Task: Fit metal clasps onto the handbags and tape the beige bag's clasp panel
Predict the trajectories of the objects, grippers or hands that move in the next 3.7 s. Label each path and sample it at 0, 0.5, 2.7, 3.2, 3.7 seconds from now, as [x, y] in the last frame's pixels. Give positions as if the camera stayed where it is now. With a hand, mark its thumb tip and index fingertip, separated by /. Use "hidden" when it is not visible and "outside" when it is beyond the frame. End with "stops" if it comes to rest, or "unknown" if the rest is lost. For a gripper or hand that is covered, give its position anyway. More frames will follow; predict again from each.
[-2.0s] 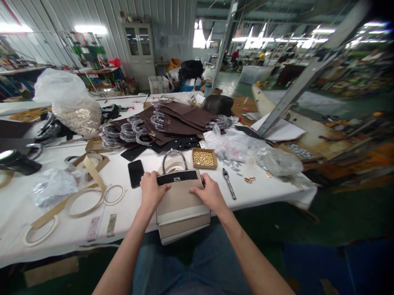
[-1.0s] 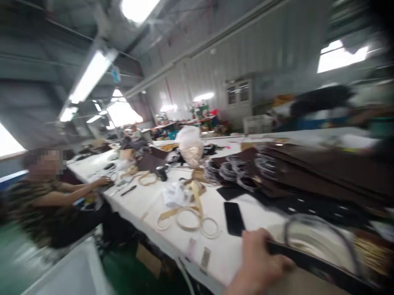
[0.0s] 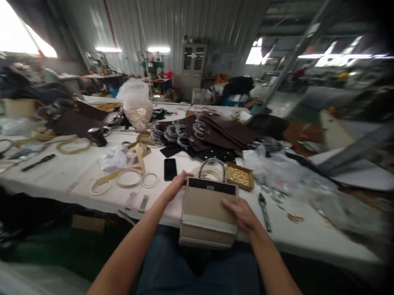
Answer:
brown handbag panel with beige backing and handle: [209, 211] [211, 214] [239, 234] [216, 238] [220, 234]
left hand: [188, 172]/[196, 179] [196, 188]/[190, 187] unknown
right hand: [224, 201]/[222, 198] [227, 206]/[223, 200] [192, 250]/[223, 245] [233, 277]/[254, 291] [243, 210]/[261, 191]

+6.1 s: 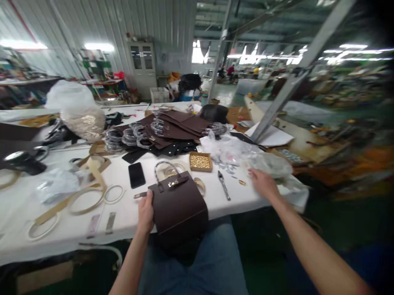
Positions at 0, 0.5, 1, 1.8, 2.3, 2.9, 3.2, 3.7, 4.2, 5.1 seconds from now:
brown handbag panel with beige backing and handle: [179, 206] [175, 204] [169, 214] [158, 215] [155, 212] [154, 211] [156, 213] [164, 211] [159, 216] [166, 215]
small gold metal clasp: [251, 172] [162, 212] [164, 197] [152, 200] [141, 198] [140, 199] [143, 202] [140, 201] hidden hidden
left hand: [151, 190]/[154, 201] [147, 192]/[155, 197] [142, 194]/[153, 197] [136, 201]/[149, 206] [136, 200]/[147, 204] [137, 202]/[149, 210] [141, 207]/[152, 210] [139, 206]/[149, 210] [142, 202]/[140, 200] unknown
right hand: [250, 172]/[247, 172] [165, 208]/[162, 191] [166, 191]/[166, 188] [154, 202]/[154, 194] [147, 199]/[141, 196] [144, 201]/[139, 203] [148, 203]/[143, 209] [150, 208]/[140, 201] [191, 208]/[186, 199] [251, 178]/[249, 178]

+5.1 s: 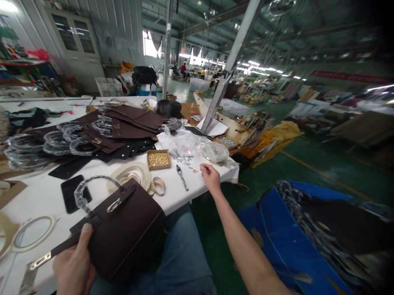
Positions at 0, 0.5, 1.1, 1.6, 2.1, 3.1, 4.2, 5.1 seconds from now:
brown handbag panel with beige backing and handle: [118, 232] [124, 229] [126, 229] [130, 228] [130, 228] [133, 228] [141, 230] [141, 234]
small gold metal clasp: [201, 168] [131, 221] [139, 185] [138, 193] [143, 186] [145, 189] [144, 193] hidden
right hand: [202, 167]/[201, 167] [134, 220]/[124, 209] [140, 188]/[137, 185] [140, 193]/[137, 195] [143, 189]/[140, 187] [147, 191]/[143, 189] [147, 195]/[143, 198] [157, 197]/[155, 195]

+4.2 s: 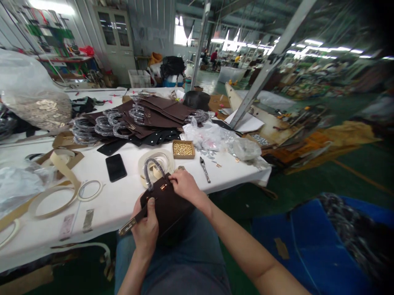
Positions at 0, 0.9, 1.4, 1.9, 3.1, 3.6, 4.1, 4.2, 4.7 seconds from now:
brown handbag panel with beige backing and handle: [167, 206] [169, 209] [168, 209] [169, 212] [197, 193] [241, 216] [175, 215] [168, 212] [160, 181]
left hand: [152, 200]/[149, 194] [148, 201]/[145, 196] [150, 200]/[147, 195] [152, 203]/[148, 198] [161, 227]/[176, 197] unknown
right hand: [173, 180]/[169, 181] [185, 181]/[182, 179] [185, 181]/[185, 181] [183, 183]/[183, 184] [158, 237]/[188, 191] [230, 255]/[246, 234] [218, 166]/[216, 152] [200, 157]/[199, 146] [178, 148]/[176, 142]

